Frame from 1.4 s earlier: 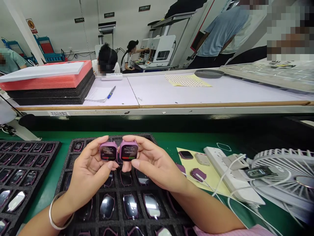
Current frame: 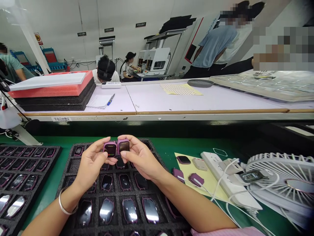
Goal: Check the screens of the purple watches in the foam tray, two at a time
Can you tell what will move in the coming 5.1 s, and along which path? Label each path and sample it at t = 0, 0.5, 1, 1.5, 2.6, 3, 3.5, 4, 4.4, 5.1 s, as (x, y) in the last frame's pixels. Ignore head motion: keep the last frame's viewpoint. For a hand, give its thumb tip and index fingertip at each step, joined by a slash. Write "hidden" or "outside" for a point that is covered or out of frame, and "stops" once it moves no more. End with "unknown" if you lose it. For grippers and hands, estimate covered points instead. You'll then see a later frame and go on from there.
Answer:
purple smartwatch: (110, 149) (105, 103) (102, 78) (106, 111) (110, 149) (110, 150) (107, 160) (103, 178) (108, 148) (106, 148)
purple smartwatch: (124, 146) (121, 103) (128, 69) (127, 111) (122, 148) (123, 149) (131, 154) (149, 167) (122, 146) (118, 147)
left hand: (109, 151)/(110, 138) (103, 109)/(105, 92) (112, 90)/(101, 61) (115, 120)/(106, 96) (112, 151)/(111, 140) (111, 151)/(111, 140) unknown
right hand: (119, 153)/(118, 139) (123, 95)/(117, 95) (126, 87)/(120, 63) (124, 121)/(118, 99) (121, 150)/(116, 141) (122, 154)/(117, 142) unknown

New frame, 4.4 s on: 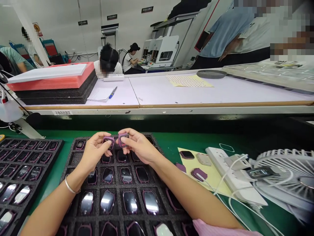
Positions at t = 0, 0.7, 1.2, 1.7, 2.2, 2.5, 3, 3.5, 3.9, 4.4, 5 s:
purple smartwatch: hidden hidden (137, 139) (118, 132) (101, 140) (103, 141) stops
purple smartwatch: (149, 140) (149, 140) (149, 139) (141, 133) (115, 140) (115, 142) (115, 143) (116, 143) stops
left hand: (113, 141)/(110, 135) (109, 146)/(108, 135) (138, 142)/(133, 141) (122, 132)/(119, 131) (108, 142)/(107, 133) (109, 145)/(107, 135) (108, 146)/(107, 136) (109, 147)/(108, 136) stops
right hand: (120, 139)/(119, 134) (119, 146)/(115, 134) (145, 140)/(149, 138) (134, 134)/(137, 136) (119, 139)/(112, 133) (120, 147)/(112, 137) (120, 147)/(111, 137) (122, 148)/(112, 138) stops

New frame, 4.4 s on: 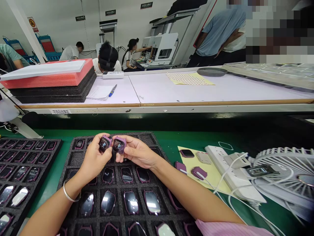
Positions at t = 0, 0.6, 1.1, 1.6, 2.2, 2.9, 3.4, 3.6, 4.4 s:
purple smartwatch: (104, 144) (104, 144) (105, 143) (105, 144) (108, 142) (109, 142) (109, 143) (109, 143) (112, 144)
left hand: (111, 147)/(109, 136) (111, 147)/(109, 136) (111, 147)/(109, 136) (112, 147)/(110, 137) (107, 136)/(108, 133) (111, 143)/(108, 135) stops
right hand: (125, 149)/(112, 139) (125, 150)/(112, 139) (125, 149)/(112, 139) (126, 150)/(113, 140) (122, 137)/(117, 134) (120, 144)/(117, 136) (120, 146)/(117, 136) (119, 146)/(117, 137) (120, 143)/(118, 138)

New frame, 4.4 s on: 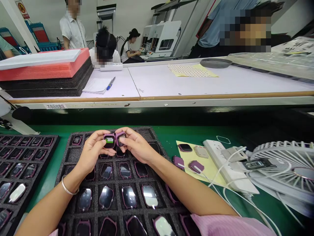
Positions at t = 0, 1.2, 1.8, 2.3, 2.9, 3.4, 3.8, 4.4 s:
purple smartwatch: (109, 140) (108, 140) (105, 156) (99, 189) (106, 139) stops
purple smartwatch: (121, 139) (120, 139) (116, 141) (150, 207) (122, 136) stops
right hand: (118, 139)/(116, 134) (118, 141)/(115, 133) (119, 153)/(112, 132) outside/(132, 193) (126, 130)/(120, 129) (127, 128)/(119, 128) (128, 129)/(119, 131) (128, 129)/(119, 131)

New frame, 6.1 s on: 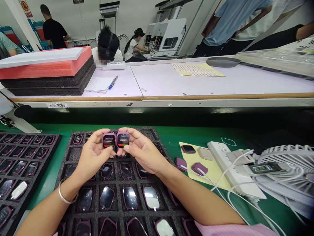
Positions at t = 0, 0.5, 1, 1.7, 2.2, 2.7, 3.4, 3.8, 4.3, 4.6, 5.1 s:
purple smartwatch: (109, 140) (111, 144) (111, 144) (108, 139) (108, 132) (101, 58) (97, 16) (96, 1) (96, 7) (99, 60) (104, 135)
purple smartwatch: (123, 140) (126, 141) (126, 141) (124, 138) (123, 132) (124, 58) (126, 19) outside (131, 3) (128, 56) (119, 134)
left hand: (114, 147)/(110, 132) (112, 144)/(112, 134) (109, 145)/(112, 134) (108, 144)/(107, 130) (108, 138)/(107, 120) (84, 35)/(102, 35) outside outside (113, 25)/outside (116, 69)/(98, 35) (109, 141)/(104, 125)
right hand: (122, 147)/(119, 132) (121, 144)/(120, 134) (123, 146)/(121, 134) (125, 148)/(121, 129) (126, 136)/(120, 123) (129, 38)/(120, 40) outside outside (138, 24)/outside (126, 72)/(124, 33) (120, 141)/(115, 125)

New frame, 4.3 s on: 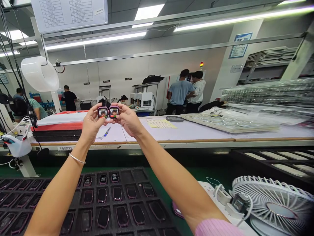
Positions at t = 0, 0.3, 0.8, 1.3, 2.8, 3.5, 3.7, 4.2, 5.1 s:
purple smartwatch: (103, 113) (103, 127) (102, 169) (104, 174) (100, 186) (105, 175) (103, 175) (128, 173) (128, 177)
purple smartwatch: (114, 112) (114, 127) (111, 167) (113, 169) (130, 175) (122, 166) (130, 165) (139, 174) (137, 174)
left hand: (108, 118)/(102, 104) (109, 131)/(103, 118) (107, 174)/(103, 162) (107, 176)/(105, 167) (92, 183)/(99, 174) (111, 180)/(106, 167) (106, 183)/(103, 170) (130, 181)/(129, 171) (91, 193)/(89, 191)
right hand: (117, 117)/(112, 105) (114, 132)/(112, 119) (114, 175)/(110, 162) (114, 176)/(111, 166) (137, 170)/(126, 174) (123, 172)/(120, 162) (131, 174)/(127, 161) (139, 179)/(133, 165) (101, 197)/(102, 192)

